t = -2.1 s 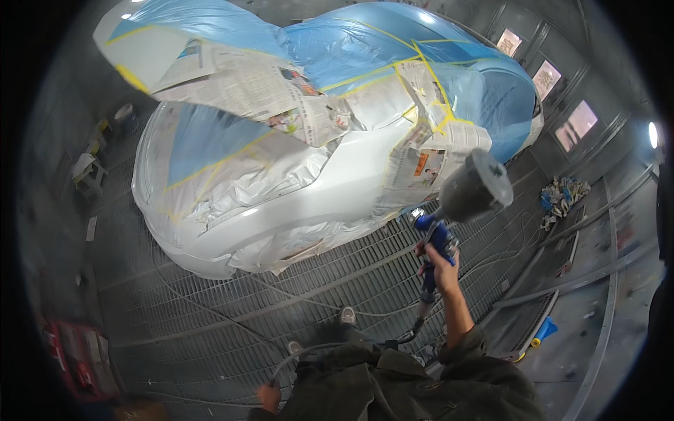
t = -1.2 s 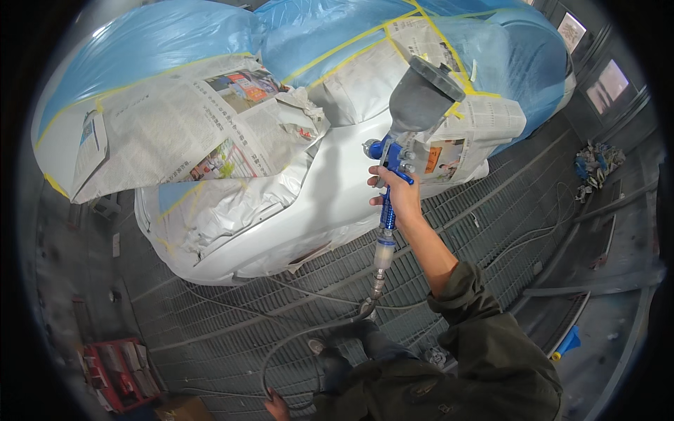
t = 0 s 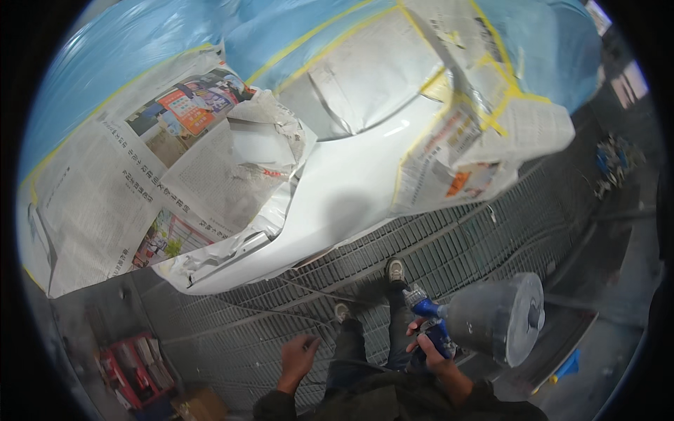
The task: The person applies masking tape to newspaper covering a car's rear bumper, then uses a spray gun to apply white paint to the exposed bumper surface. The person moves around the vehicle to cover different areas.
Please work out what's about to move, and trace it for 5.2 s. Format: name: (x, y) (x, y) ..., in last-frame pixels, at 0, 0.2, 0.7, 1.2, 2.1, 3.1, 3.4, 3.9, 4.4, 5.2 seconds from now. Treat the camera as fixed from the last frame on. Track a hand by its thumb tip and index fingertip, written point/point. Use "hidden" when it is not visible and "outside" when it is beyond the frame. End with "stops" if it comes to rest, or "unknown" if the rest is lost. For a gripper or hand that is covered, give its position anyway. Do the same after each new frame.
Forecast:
blue spray gun with grey paint cup: (448, 318) (449, 294) (444, 294) (439, 285) (438, 300) (433, 286) (436, 282) (435, 278) (442, 272) (440, 275)
grey air hose: (358, 350) (381, 345) (379, 336) (377, 328) hidden hidden hidden hidden hidden hidden
torn newspaper flap: (261, 142) (261, 142) (258, 134) (256, 136) (255, 127) (246, 111) (258, 127) (269, 141) (270, 147) (281, 146)
left hand: (319, 343)/(315, 340) (325, 315)/(321, 307) (313, 205)/(285, 154) (310, 200)/(286, 156) (258, 139)/(259, 124) (247, 111)/(248, 103) (252, 128)/(251, 120) (277, 154)/(272, 139) (252, 161)/(263, 148) (282, 176)/(288, 150)
right hand: (418, 338)/(421, 314) (424, 318)/(434, 282) (430, 312)/(422, 297) (432, 291)/(414, 291) (425, 315)/(416, 298) (420, 313)/(420, 282) (422, 309)/(423, 280) (419, 307)/(421, 275) (425, 300)/(424, 274) (425, 303)/(425, 274)

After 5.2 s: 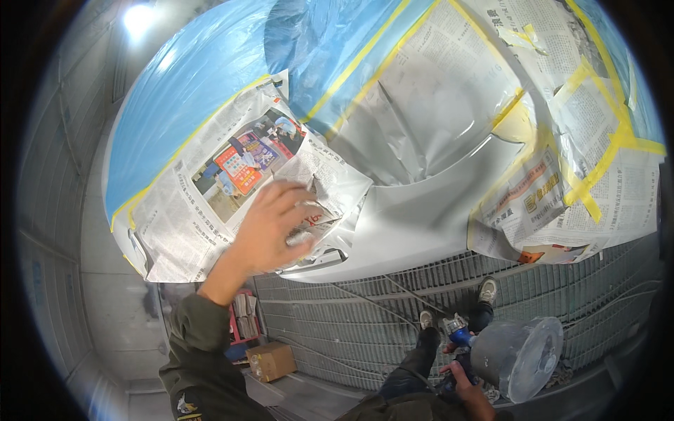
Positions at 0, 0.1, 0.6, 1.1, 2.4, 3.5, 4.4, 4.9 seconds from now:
blue spray gun with grey paint cup: (473, 346) (470, 346) (468, 347) (490, 379) (504, 379) (495, 414) stops
grey air hose: hidden hidden hidden hidden (460, 334) (448, 387) (462, 374) (462, 374)
torn newspaper flap: (314, 205) (312, 211) (299, 197) (297, 212) stops
left hand: (313, 235)/(318, 212) (316, 242)/(318, 222) (315, 211)/(312, 203) (291, 233)/(272, 201) (386, 365)/(386, 355) (403, 350)/(407, 343) (445, 405)/(454, 398) (381, 334)/(383, 326)
right hand: (452, 364)/(470, 333) (451, 362)/(463, 335) (448, 365)/(466, 331) (463, 376)/(477, 357) (501, 366)/(499, 367) (484, 372)/(481, 371) outside outside

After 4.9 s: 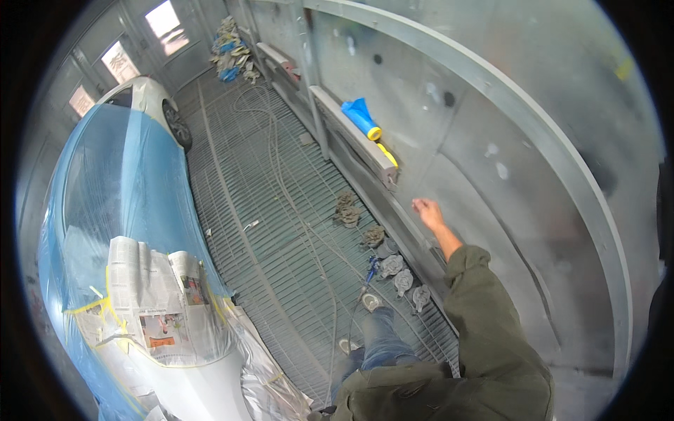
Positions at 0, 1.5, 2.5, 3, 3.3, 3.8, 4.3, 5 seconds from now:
roll of yellow masking tape: (388, 155) outside (209, 407) (196, 414) (196, 419) outside outside outside
left hand: (301, 415)/(298, 414) outside outside outside outside outside outside outside
right hand: (414, 199)/(413, 204) (225, 418)/outside (190, 409)/(196, 412) (182, 411)/(186, 420) (184, 417)/outside outside (197, 419)/outside (188, 418)/outside

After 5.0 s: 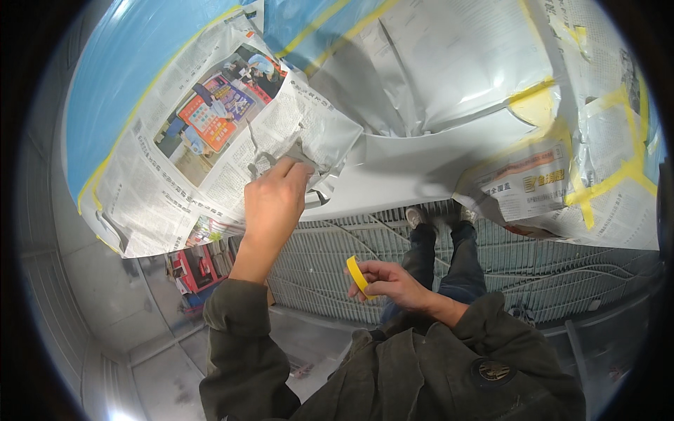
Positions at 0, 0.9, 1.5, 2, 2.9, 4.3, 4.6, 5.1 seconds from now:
roll of yellow masking tape: (359, 278) (364, 248) (371, 254) (359, 256) (342, 199) (331, 231) (359, 195) (380, 106)
left hand: (303, 178)/(306, 173) (351, 268)/(350, 248) (361, 275)/(363, 268) (349, 269)/(348, 258) (310, 159)/(306, 157) (328, 227)/(328, 221) (292, 205)/(292, 203) (293, 189)/(287, 191)
right hand: (365, 289)/(345, 272) (363, 280)/(345, 243) (363, 286)/(354, 248) (357, 281)/(345, 255) (332, 176)/(328, 192) (338, 233)/(330, 212) (342, 198)/(345, 188) (331, 131)/(334, 129)

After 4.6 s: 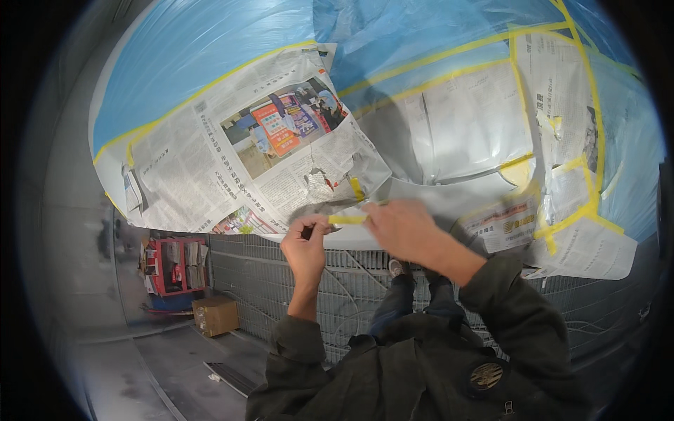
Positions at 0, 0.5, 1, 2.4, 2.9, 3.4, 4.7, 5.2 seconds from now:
roll of yellow masking tape: (388, 218) (414, 156) hidden (340, 239) (327, 233) (326, 266) (365, 130) (379, 142)
left hand: (328, 217)/(328, 215) (329, 205)/(323, 205) (378, 220)/(366, 185) (311, 142)/(309, 138) (317, 156)/(313, 139) (323, 170)/(314, 145) (304, 198)/(297, 200) (342, 210)/(327, 175)
right hand: (375, 218)/(377, 211) (374, 166)/(375, 166) (375, 153)/(381, 154) (338, 210)/(326, 216) (326, 204)/(319, 210) (334, 236)/(325, 237) (338, 155)/(338, 154) (334, 142)/(337, 142)

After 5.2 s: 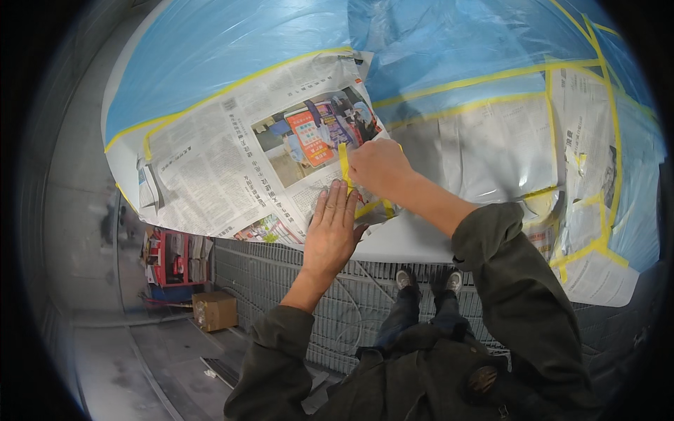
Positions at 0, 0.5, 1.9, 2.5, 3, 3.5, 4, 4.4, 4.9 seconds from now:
roll of yellow masking tape: (408, 164) (427, 184) (359, 248) (391, 251) (366, 247) (357, 244) (351, 278) (376, 253) (378, 246)
left hand: (364, 227)/(353, 192) (377, 227)/(378, 197) (361, 195)/(345, 183) (381, 227)/(370, 215) (375, 179)/(370, 175) (378, 176)/(371, 164) (376, 199)/(374, 180) (376, 249)/(370, 235) (380, 174)/(377, 171)
right hand: (361, 158)/(364, 158) (416, 144)/(406, 135) (374, 219)/(368, 224) (396, 242)/(395, 215) (373, 219)/(358, 224) (374, 219)/(362, 221) (360, 255)/(348, 254) (384, 252)/(380, 227) (385, 216)/(376, 226)

